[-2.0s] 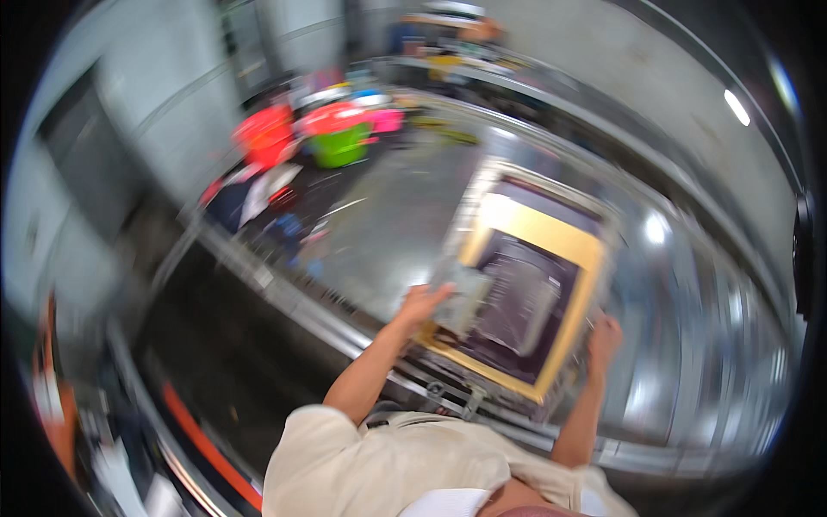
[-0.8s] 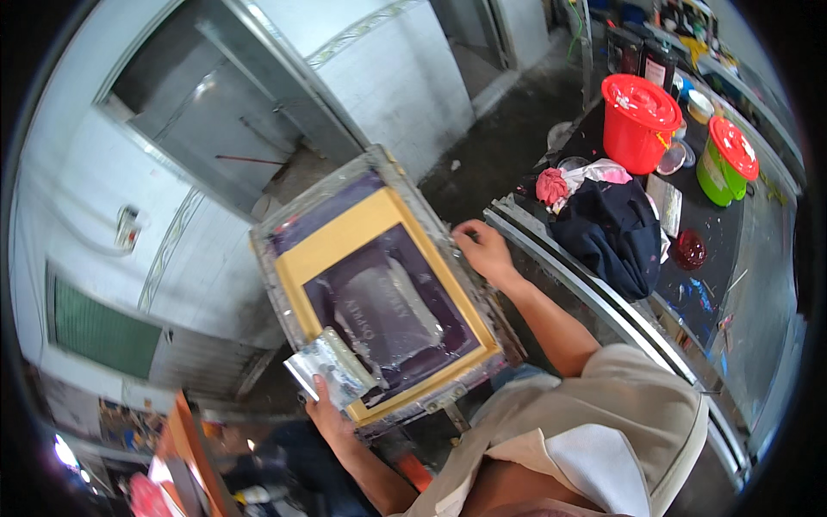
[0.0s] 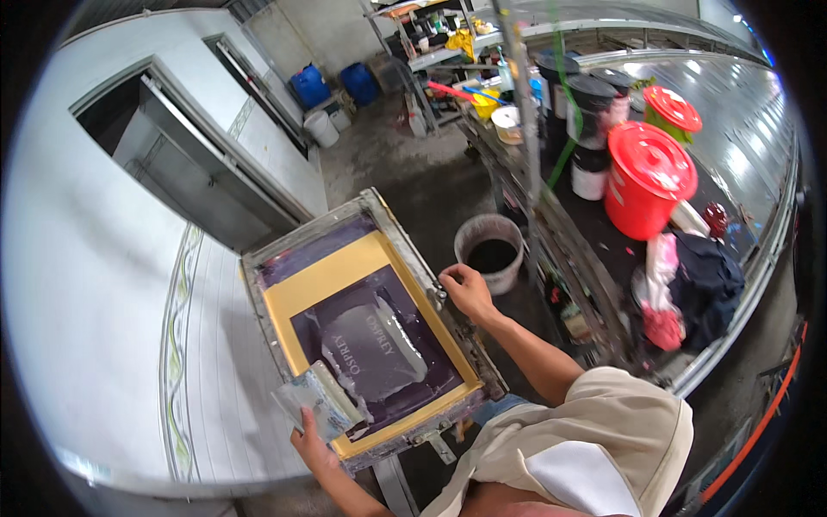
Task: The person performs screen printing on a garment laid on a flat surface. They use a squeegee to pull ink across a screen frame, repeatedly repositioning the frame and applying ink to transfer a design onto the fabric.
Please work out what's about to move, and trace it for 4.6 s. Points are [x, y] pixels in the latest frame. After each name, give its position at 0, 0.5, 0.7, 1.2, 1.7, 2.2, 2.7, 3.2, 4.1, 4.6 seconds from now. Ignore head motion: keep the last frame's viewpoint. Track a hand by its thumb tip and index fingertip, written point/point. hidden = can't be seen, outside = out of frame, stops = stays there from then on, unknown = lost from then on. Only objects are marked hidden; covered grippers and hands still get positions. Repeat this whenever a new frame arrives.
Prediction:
screen printing frame with yellow tape: [364, 331] [337, 184] [348, 137] [424, 68] [502, 55] [593, 75] [650, 94] [670, 100] stops
metal-handled squeegee: [318, 403] [291, 220] [302, 156] [392, 61] [476, 47] [579, 63] [644, 83] [669, 91] [662, 82] [656, 78]
left hand: [302, 409]/[307, 405] [281, 211]/[284, 221] [294, 151]/[298, 160] [386, 57]/[387, 62] [472, 43]/[474, 47] [578, 57]/[581, 65] [644, 76]/[646, 89] [670, 86]/[672, 94] [659, 80]/[661, 80] [660, 79]/[657, 78]
right hand: [442, 275]/[443, 273] [395, 161]/[400, 162] [402, 134]/[407, 137] [464, 94]/[467, 97] [536, 79]/[540, 85] [610, 96]/[612, 102] [647, 106]/[645, 111] [663, 112]/[661, 115] [665, 104]/[664, 110] [664, 98]/[662, 103]

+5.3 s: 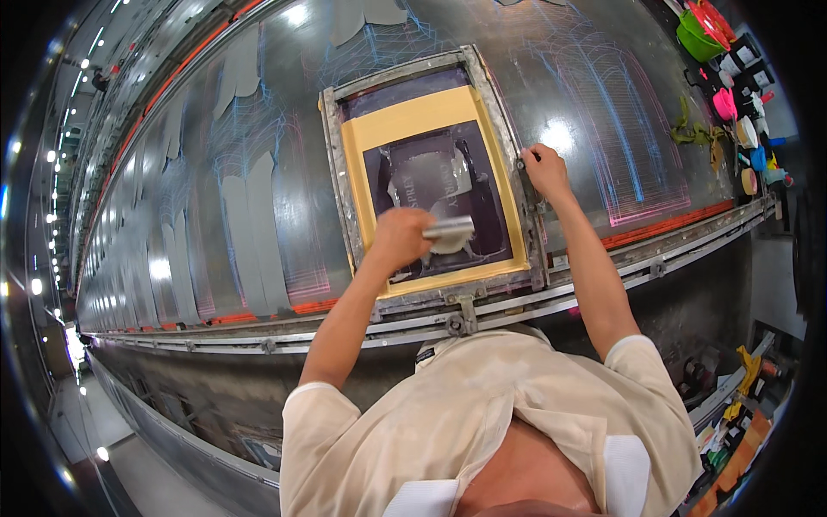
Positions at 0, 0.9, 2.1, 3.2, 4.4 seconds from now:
screen printing frame with yellow tape: [430, 181] [424, 184] [284, 225] [276, 235] [273, 236]
metal-handled squeegee: [439, 233] [436, 231] [296, 278] [266, 273] [254, 207]
left hand: [431, 232]/[429, 226] [421, 232]/[426, 225] [290, 291]/[290, 273] [255, 282]/[259, 271] [244, 218]/[247, 212]
right hand: [524, 149]/[529, 154] [525, 149]/[528, 157] [375, 182]/[382, 187] [341, 205]/[348, 212] [335, 203]/[349, 206]

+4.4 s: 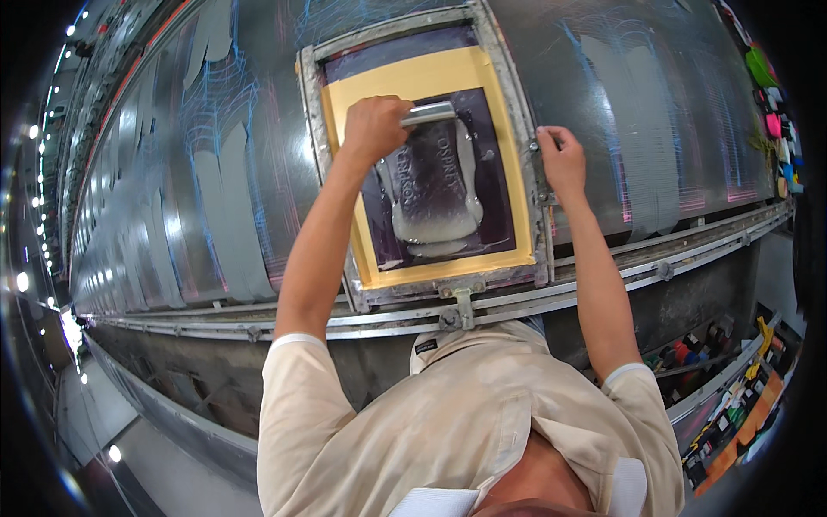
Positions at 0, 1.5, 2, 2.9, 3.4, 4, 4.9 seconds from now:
metal-handled squeegee: [420, 116] [449, 267] [420, 134] [446, 205] [421, 126] [444, 239] [438, 194]
left hand: [398, 129]/[406, 121] [430, 280]/[442, 263] [405, 147]/[408, 135] [420, 202]/[430, 191] [410, 144]/[410, 126] [428, 255]/[437, 235] [415, 200]/[427, 185]

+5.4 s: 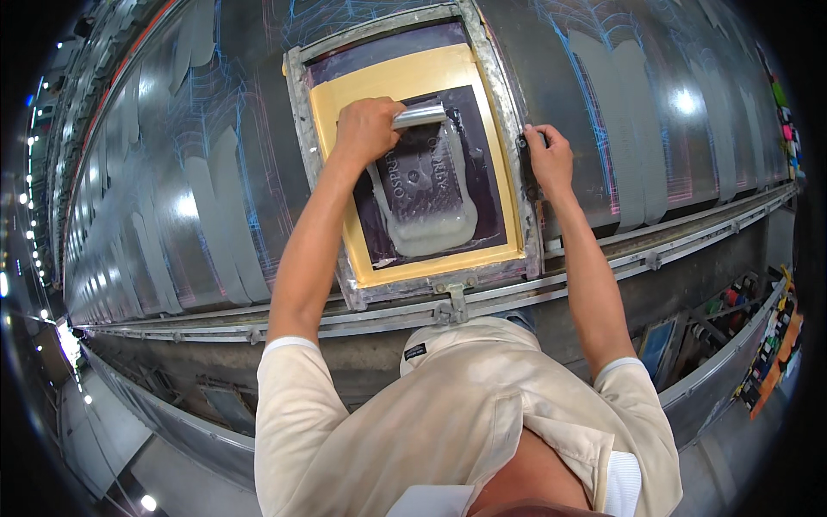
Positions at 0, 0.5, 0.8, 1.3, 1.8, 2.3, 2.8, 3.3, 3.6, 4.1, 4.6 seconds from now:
metal-handled squeegee: [411, 119] [432, 207] [409, 141] [436, 232] [432, 207] [434, 224] [429, 178] [399, 119] [444, 241] [440, 235] [419, 159]
left hand: [393, 130]/[401, 119] [412, 211]/[421, 196] [394, 156]/[404, 143] [419, 246]/[429, 228] [419, 214]/[422, 202] [418, 226]/[427, 216] [409, 183]/[415, 176] [390, 139]/[397, 125] [434, 247]/[442, 231] [428, 244]/[433, 231] [402, 169]/[407, 158]

